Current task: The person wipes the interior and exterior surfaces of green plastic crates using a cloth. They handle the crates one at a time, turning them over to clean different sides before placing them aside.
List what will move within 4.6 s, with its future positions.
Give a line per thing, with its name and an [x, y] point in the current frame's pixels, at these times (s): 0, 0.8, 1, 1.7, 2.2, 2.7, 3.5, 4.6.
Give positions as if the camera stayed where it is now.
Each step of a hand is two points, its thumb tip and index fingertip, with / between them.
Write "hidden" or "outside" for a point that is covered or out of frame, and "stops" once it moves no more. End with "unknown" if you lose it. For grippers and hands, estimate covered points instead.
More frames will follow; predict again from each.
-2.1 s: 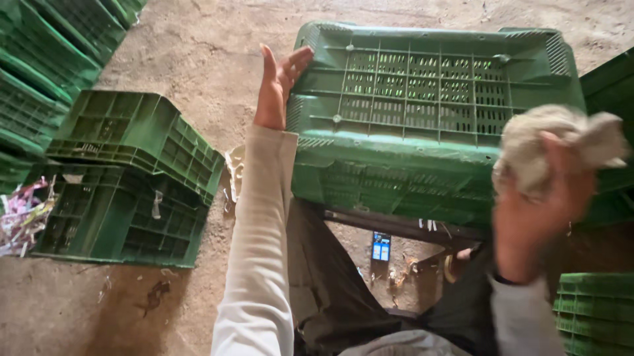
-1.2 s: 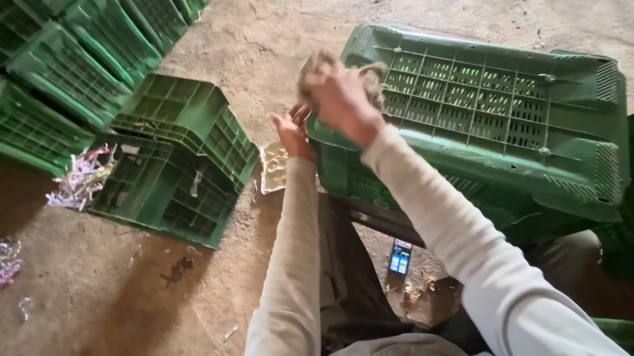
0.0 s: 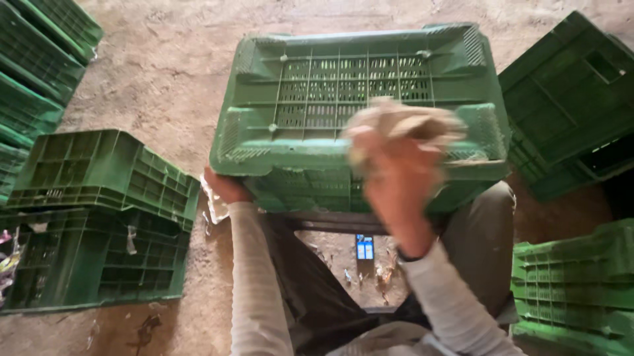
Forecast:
green plastic crate: [357, 119] [345, 119] [345, 121] [344, 119] [359, 132] [367, 126] [366, 131] [359, 107]
beige cloth rag: [406, 129] [488, 84] [453, 47] [494, 109] [439, 37] [280, 47] [537, 92] [510, 137]
left hand: [212, 160]/[221, 152] [209, 162]/[218, 153] [205, 165]/[216, 154] [211, 163]/[217, 153] [285, 105]/[287, 82] [338, 114]/[331, 99] [279, 79]/[282, 67] [207, 142]/[225, 139]
right hand: [372, 151]/[362, 134] [486, 84]/[488, 58] [463, 35]/[464, 5] [512, 105]/[517, 84] [433, 26]/[444, 10] [290, 58]/[291, 50] [545, 70]/[555, 70] [488, 130]/[513, 105]

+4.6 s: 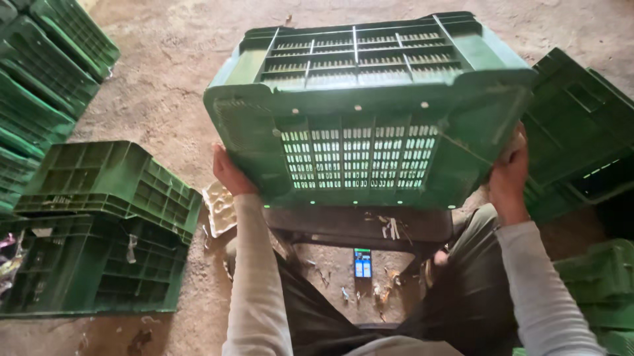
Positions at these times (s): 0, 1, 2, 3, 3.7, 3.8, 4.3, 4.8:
beige cloth rag: [509, 148] hidden [487, 57] [457, 37] [434, 30] [432, 33] [440, 107] [449, 2]
left hand: [215, 143]/[232, 141] [171, 149]/[171, 128] [408, 91]/[404, 71] [402, 88]/[397, 74] [398, 85]/[392, 73] [396, 85]/[392, 72] [392, 77]/[387, 70] [400, 81]/[390, 72]
right hand: [489, 141]/[513, 118] [536, 125]/[537, 87] [479, 71]/[486, 46] [459, 58]/[457, 30] [436, 51]/[429, 16] [436, 55]/[431, 20] [469, 126]/[430, 110] [463, 16]/outside

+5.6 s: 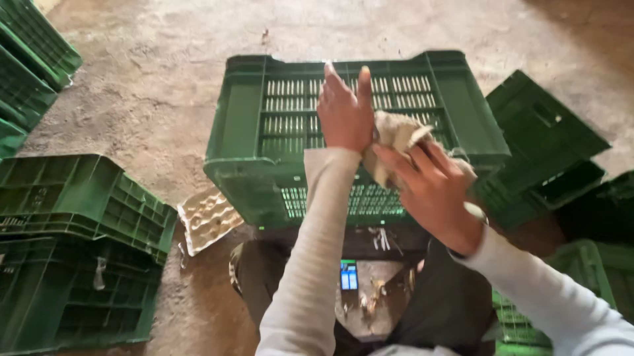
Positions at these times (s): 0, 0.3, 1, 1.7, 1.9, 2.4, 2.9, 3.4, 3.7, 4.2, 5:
green plastic crate: [355, 136] [361, 134] [356, 134] [362, 132] [356, 129] [362, 132] [353, 132] [361, 125] [354, 129] [354, 128] [347, 128]
beige cloth rag: [401, 143] [388, 93] [386, 100] [391, 66] [378, 52] [391, 124] [369, 51] [397, 115] [413, 82] [387, 55] [312, 57]
left hand: [366, 71]/[326, 63] [353, 64]/[337, 61] [345, 66]/[325, 63] [313, 80]/[305, 79] [284, 87]/[278, 77] [306, 105]/[307, 96] [304, 122]/[312, 101] [285, 109]/[292, 102] [293, 108]/[293, 102] [287, 98]/[290, 98] [277, 102]/[282, 100]
right hand: [399, 168]/[376, 148] [392, 122]/[372, 91] [392, 123]/[377, 112] [404, 66]/[382, 45] [387, 54]/[372, 26] [396, 142]/[369, 123] [372, 61]/[365, 35] [403, 132]/[385, 116] [425, 88]/[421, 74] [394, 66]/[382, 53] [307, 61]/[310, 48]

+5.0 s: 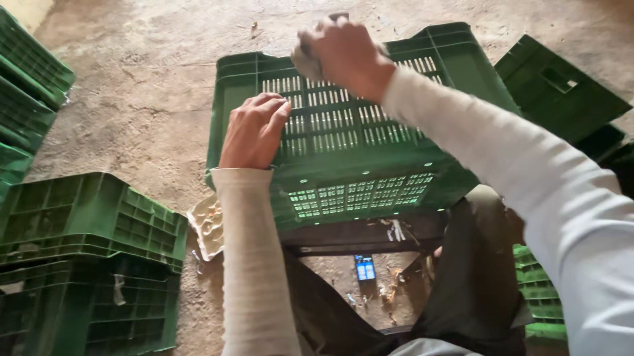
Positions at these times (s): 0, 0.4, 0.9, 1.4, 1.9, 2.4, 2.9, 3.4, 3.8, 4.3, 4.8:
green plastic crate: [359, 127] [363, 124] [370, 121] [368, 129] [361, 130] [377, 124] [374, 131] [368, 134] [379, 129] [377, 123] [380, 131]
beige cloth rag: [313, 54] [327, 78] [358, 135] [310, 45] [340, 52] [235, 57] [403, 45] [388, 39] [279, 47] [366, 114] [279, 126]
left hand: [284, 109]/[287, 105] [275, 94]/[283, 106] [286, 96]/[283, 109] [284, 95]/[282, 108] [280, 97]/[281, 109] [272, 98]/[279, 107] [282, 98]/[288, 108] [279, 95]/[257, 60] [224, 87]/[200, 80] [249, 92]/[221, 92] [206, 98]/[219, 90]
right hand: [309, 59]/[310, 45] [334, 97]/[311, 75] [354, 145]/[338, 136] [306, 40]/[306, 31] [354, 51]/[354, 45] [233, 68]/[228, 56] [401, 46]/[388, 37] [338, 53]/[339, 51] [261, 71]/[250, 62] [370, 145]/[357, 123] [269, 155]/[244, 132]

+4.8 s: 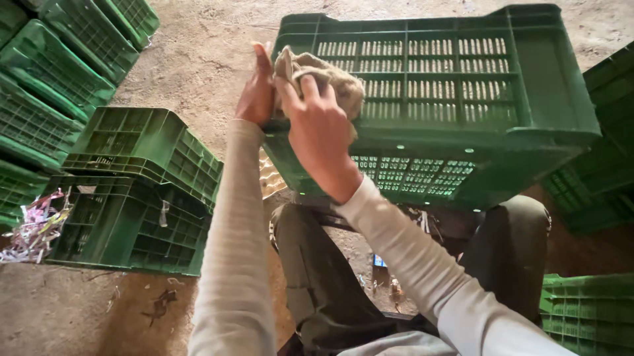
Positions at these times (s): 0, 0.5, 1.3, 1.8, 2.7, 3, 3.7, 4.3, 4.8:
green plastic crate: [421, 109] [413, 111] [418, 111] [415, 114] [404, 102] [403, 102] [401, 107] [399, 104] [387, 108]
beige cloth rag: [319, 84] [463, 86] [308, 92] [465, 106] [562, 81] [526, 34] [541, 61] [346, 102] [281, 59]
left hand: [256, 49]/[269, 47] [264, 56]/[270, 57] [252, 56]/[273, 55] [251, 54]/[276, 57] [251, 49]/[274, 59] [254, 52]/[274, 61] [288, 68]/[264, 54] [252, 62]/[257, 61] [253, 65]/[267, 58]
right hand: [305, 111]/[286, 84] [469, 96]/[472, 67] [329, 125]/[300, 104] [465, 147]/[458, 103] [569, 93]/[571, 59] [538, 32]/[543, 7] [549, 82]/[557, 47] [355, 108]/[340, 105] [281, 53]/[262, 41]

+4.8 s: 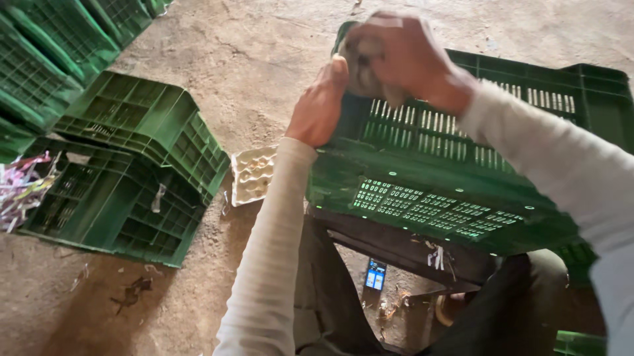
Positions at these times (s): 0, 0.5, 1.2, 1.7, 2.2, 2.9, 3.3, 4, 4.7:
green plastic crate: [466, 140] [474, 142] [477, 147] [483, 150] [486, 155] [474, 139] [476, 141] [481, 138] [477, 146]
beige cloth rag: [365, 64] [349, 116] [352, 56] [397, 125] [510, 154] [625, 177] [569, 125] [369, 69] [533, 72]
left hand: [336, 65]/[340, 59] [295, 62]/[290, 31] [317, 59]/[294, 41] [308, 58]/[293, 48] [351, 65]/[336, 70] [370, 94]/[330, 72] [371, 98]/[334, 78] [337, 67]/[333, 79] [365, 88]/[335, 78]
right hand: [366, 59]/[351, 41] [339, 119]/[322, 95] [349, 72]/[345, 45] [395, 146]/[397, 114] [475, 173]/[520, 151] [613, 196]/outside [577, 127]/[594, 93] [360, 80]/[353, 56] [533, 56]/[552, 42]

